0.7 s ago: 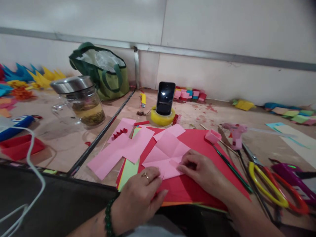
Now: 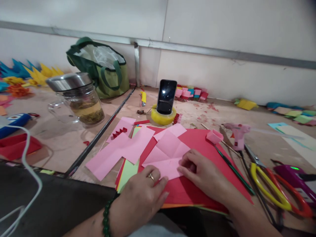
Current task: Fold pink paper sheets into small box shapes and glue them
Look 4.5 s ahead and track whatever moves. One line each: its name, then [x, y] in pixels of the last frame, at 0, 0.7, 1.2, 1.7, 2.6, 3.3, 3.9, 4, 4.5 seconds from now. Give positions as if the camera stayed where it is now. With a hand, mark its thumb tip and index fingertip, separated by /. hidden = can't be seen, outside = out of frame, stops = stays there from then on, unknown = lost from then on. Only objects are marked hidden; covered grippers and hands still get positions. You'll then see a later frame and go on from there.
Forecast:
pink square origami paper: [167, 157] [168, 158] [168, 157] [167, 156] [177, 161] [182, 163] [178, 158] stops
left hand: [166, 191]/[168, 180] [165, 191]/[168, 180] [163, 190]/[166, 183] [164, 192]/[169, 182] [165, 196]/[166, 182] [181, 216]/[175, 179] [177, 209]/[174, 178] [177, 208]/[174, 177] [173, 203]/[175, 179]
right hand: [179, 167]/[183, 167] [183, 171]/[185, 165] [194, 166]/[185, 164] [180, 165]/[181, 159] [209, 168]/[194, 149] [192, 187]/[184, 185] [184, 169]/[188, 174] stops

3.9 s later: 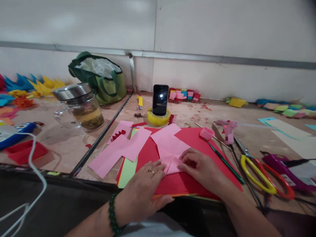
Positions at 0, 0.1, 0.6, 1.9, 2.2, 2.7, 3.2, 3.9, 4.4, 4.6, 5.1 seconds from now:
pink square origami paper: [172, 154] [173, 153] [172, 153] [172, 155] [173, 155] [179, 158] [174, 151] [170, 154] stops
left hand: [173, 198]/[169, 172] [172, 197]/[170, 171] [169, 194]/[171, 172] [167, 192]/[171, 173] [167, 193]/[170, 174] [167, 191]/[166, 179] [179, 193]/[173, 172] [173, 197]/[170, 175] stops
right hand: [179, 163]/[182, 168] [179, 163]/[182, 167] [179, 163]/[182, 166] [174, 169]/[177, 149] [190, 165]/[186, 150] [205, 171]/[189, 151] [185, 174]/[173, 173] [177, 158]/[181, 160] stops

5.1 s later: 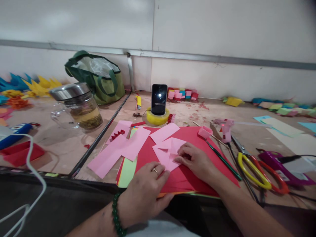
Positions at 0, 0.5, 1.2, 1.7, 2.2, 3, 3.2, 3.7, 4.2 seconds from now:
pink square origami paper: [169, 152] [169, 153] [173, 152] [177, 152] [178, 153] [168, 157] stops
left hand: [172, 194]/[171, 173] [172, 193]/[172, 176] [179, 202]/[172, 178] [166, 168]/[164, 164] [165, 164]/[166, 167] [172, 195]/[167, 174] [172, 196]/[168, 175] stops
right hand: [175, 157]/[180, 159] [180, 163]/[176, 147] [188, 155]/[185, 145] [192, 162]/[185, 157] [193, 172]/[182, 163] [184, 171]/[179, 172] [175, 162]/[179, 163] [173, 161]/[177, 161] [173, 160]/[177, 159]

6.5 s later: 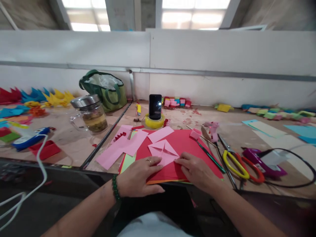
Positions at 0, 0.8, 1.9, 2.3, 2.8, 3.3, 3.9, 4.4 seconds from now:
pink square origami paper: [163, 152] [161, 152] [165, 154] [166, 155] [171, 139] [157, 118] [161, 120] [160, 123]
left hand: [164, 193]/[165, 167] [163, 187]/[165, 171] [162, 170]/[162, 166] [160, 169]/[157, 168] [162, 133]/[165, 131] [154, 120]/[159, 120] [160, 123]/[159, 117] [160, 124]/[160, 117]
right hand: [183, 164]/[175, 163] [167, 162]/[173, 164] [174, 166]/[171, 156] [182, 166]/[169, 157] [179, 135]/[177, 135] [164, 123]/[163, 113] [164, 121]/[164, 125] [164, 121]/[166, 117]

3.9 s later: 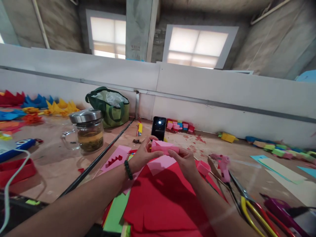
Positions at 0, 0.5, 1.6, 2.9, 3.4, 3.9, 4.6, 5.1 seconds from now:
pink square origami paper: [164, 147] [163, 151] [163, 151] [158, 150] [165, 165] stops
left hand: [164, 152]/[162, 144] [163, 152]/[163, 143] [162, 151]/[157, 153] [159, 142]/[157, 149] [165, 158]/[160, 166] [164, 158]/[166, 164] [166, 159]/[164, 163] [168, 162]/[163, 165]
right hand: [168, 150]/[168, 153] [168, 149]/[170, 144] [166, 154]/[165, 152] [166, 159]/[159, 153] [165, 157]/[166, 156] [168, 157]/[167, 155] [167, 158]/[164, 155] [167, 159]/[165, 158]

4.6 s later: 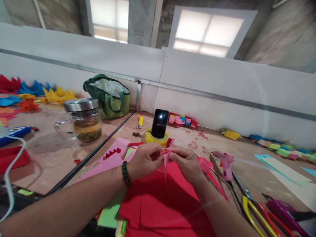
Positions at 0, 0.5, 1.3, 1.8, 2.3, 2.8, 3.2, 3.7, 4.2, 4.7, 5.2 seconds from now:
pink square origami paper: [166, 161] [166, 161] [167, 161] [166, 159] [165, 159] [165, 159] [162, 165] [163, 165] [167, 159] [169, 155] [169, 153]
left hand: [167, 155]/[164, 159] [169, 158]/[163, 161] [167, 156]/[167, 158] [166, 152]/[169, 156] [165, 150]/[167, 159] [166, 152]/[170, 155] [165, 153]/[167, 159] [169, 160]/[167, 168] [167, 166]/[159, 169] [167, 161]/[166, 167] [171, 156]/[169, 155]
right hand: [168, 154]/[165, 151] [168, 155]/[166, 154] [168, 151]/[167, 153] [169, 150]/[169, 152] [168, 151]/[169, 153] [169, 150]/[170, 153] [167, 152]/[168, 155] [168, 149]/[170, 154] [173, 145]/[173, 149] [177, 142]/[177, 147] [174, 144]/[174, 149]

